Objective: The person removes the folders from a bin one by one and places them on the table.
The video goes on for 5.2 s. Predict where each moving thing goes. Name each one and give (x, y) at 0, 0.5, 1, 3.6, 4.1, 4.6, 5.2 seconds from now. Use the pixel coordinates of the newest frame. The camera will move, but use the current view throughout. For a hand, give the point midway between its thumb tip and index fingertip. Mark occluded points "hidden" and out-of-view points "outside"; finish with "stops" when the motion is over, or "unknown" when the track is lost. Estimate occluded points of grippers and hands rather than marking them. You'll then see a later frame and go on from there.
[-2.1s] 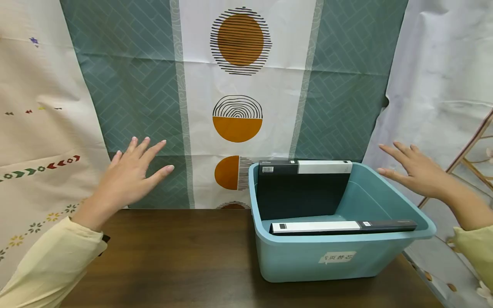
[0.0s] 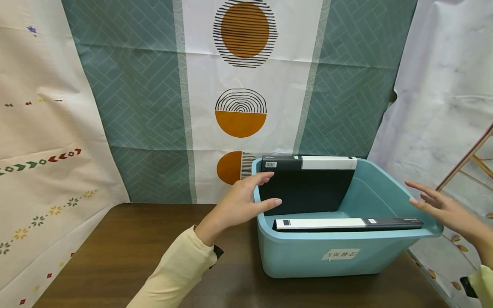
black folder with white spine label: (347, 228) (347, 228) (347, 228) (350, 210) (353, 198) (354, 181) (348, 163)
left hand: (274, 188) (289, 209) (294, 219) (298, 193) (300, 177) (292, 162) (274, 144)
right hand: (407, 189) (406, 194) (406, 200) unknown

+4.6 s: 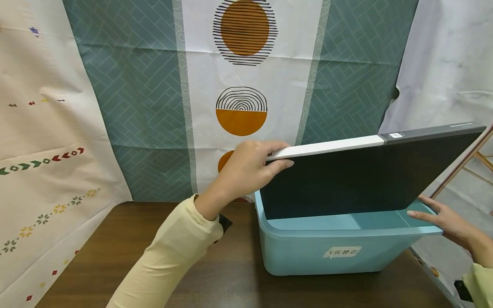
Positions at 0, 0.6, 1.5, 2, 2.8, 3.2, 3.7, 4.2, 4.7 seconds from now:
black folder with white spine label: (354, 180) (346, 162) (318, 142) (288, 139) (254, 143) (237, 145) (219, 152) (204, 156) (187, 157)
left hand: (290, 161) (272, 142) (241, 127) (213, 125) (185, 133) (171, 138) (155, 149) (138, 156) (120, 160)

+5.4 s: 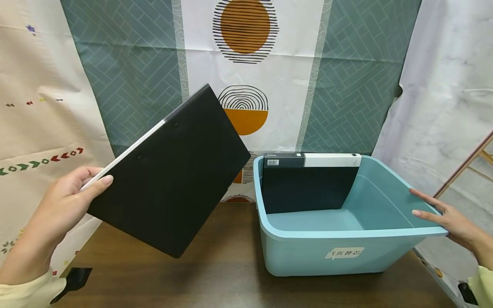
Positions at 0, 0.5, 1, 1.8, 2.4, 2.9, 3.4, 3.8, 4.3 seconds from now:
black folder with white spine label: (171, 175) (164, 195) (168, 215) (180, 219) (196, 218) (204, 224) (209, 228) (214, 235) (216, 240)
left hand: (108, 180) (100, 197) (104, 204) (118, 216) (138, 226) (151, 237) (159, 244) (167, 251) (171, 254)

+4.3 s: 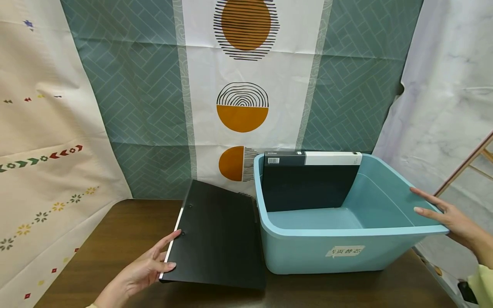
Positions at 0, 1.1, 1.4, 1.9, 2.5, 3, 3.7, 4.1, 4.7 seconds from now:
left hand: (174, 249) (183, 255) (184, 257) (185, 261) (185, 263) (183, 255) (179, 266) (179, 267) (177, 270)
right hand: (413, 196) (414, 197) (413, 196) (414, 197) (413, 195) (406, 189) (414, 196) (414, 197) (418, 200)

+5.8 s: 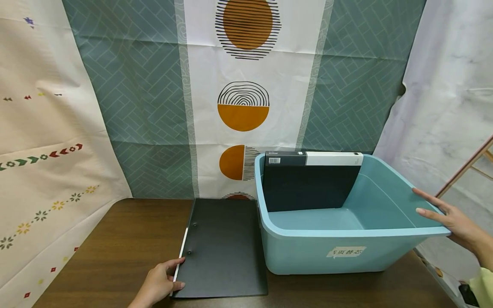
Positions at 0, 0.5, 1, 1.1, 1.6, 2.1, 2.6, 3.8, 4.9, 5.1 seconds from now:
left hand: (181, 275) (183, 273) (184, 261) (186, 256) (198, 225) (209, 205) (213, 190) (240, 157) (277, 129) (284, 128)

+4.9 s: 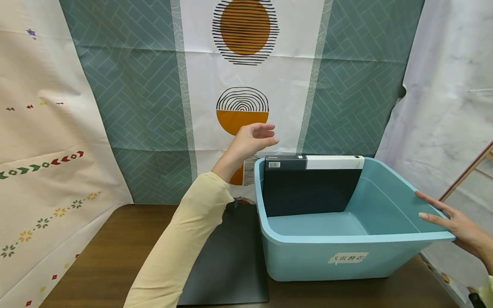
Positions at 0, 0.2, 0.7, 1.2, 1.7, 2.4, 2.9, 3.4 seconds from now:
black folder with white spine label: (310, 187) (310, 187) (310, 187) (310, 187) (310, 187) (311, 188) (318, 195) (318, 193)
left hand: (274, 134) (282, 133) (291, 136) (298, 142) (300, 150) (291, 160) (299, 177) (305, 165)

